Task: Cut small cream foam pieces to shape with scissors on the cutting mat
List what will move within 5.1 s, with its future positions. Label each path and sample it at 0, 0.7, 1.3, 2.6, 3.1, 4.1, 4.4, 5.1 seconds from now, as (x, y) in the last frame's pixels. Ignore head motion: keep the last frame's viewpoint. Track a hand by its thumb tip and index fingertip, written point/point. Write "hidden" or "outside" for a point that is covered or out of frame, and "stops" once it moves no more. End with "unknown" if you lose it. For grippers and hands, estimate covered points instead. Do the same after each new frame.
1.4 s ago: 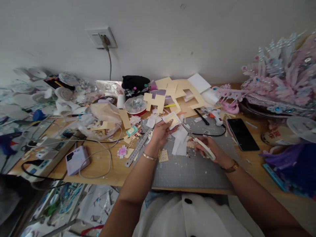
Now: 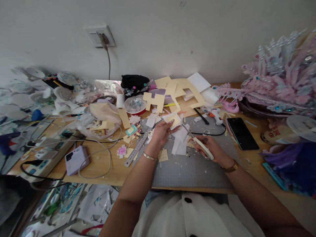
white-handled scissors: (197, 140) (208, 129) (200, 130) (205, 129) (201, 147) (198, 146) stops
small cream foam piece: (173, 119) (180, 125) (186, 132) (190, 126) (180, 122) stops
left hand: (174, 121)/(175, 121) (182, 127)/(182, 124) (187, 136)/(185, 127) (187, 127)/(187, 133) (179, 122)/(176, 128) (179, 122)/(179, 126) stops
right hand: (192, 145)/(190, 142) (198, 134)/(200, 131) (191, 136)/(193, 131) (197, 130)/(198, 128) (196, 152)/(194, 152) (194, 147)/(192, 149) stops

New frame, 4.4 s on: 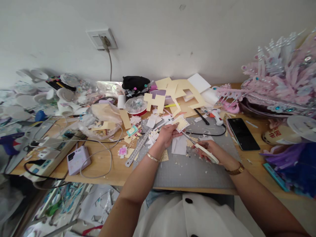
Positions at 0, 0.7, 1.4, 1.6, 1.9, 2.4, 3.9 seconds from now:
right hand: (195, 149)/(193, 150) (194, 149)/(192, 149) (197, 153)/(191, 141) (194, 150)/(188, 146) (196, 152)/(193, 150) stops

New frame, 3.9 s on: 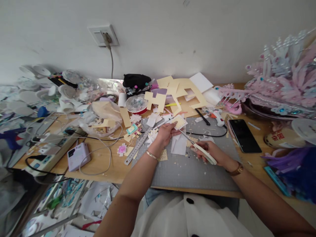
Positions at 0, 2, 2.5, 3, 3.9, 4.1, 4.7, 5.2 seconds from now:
white-handled scissors: (197, 147) (198, 153) (198, 153) (198, 153) (212, 150) (200, 149) (202, 145) (200, 145)

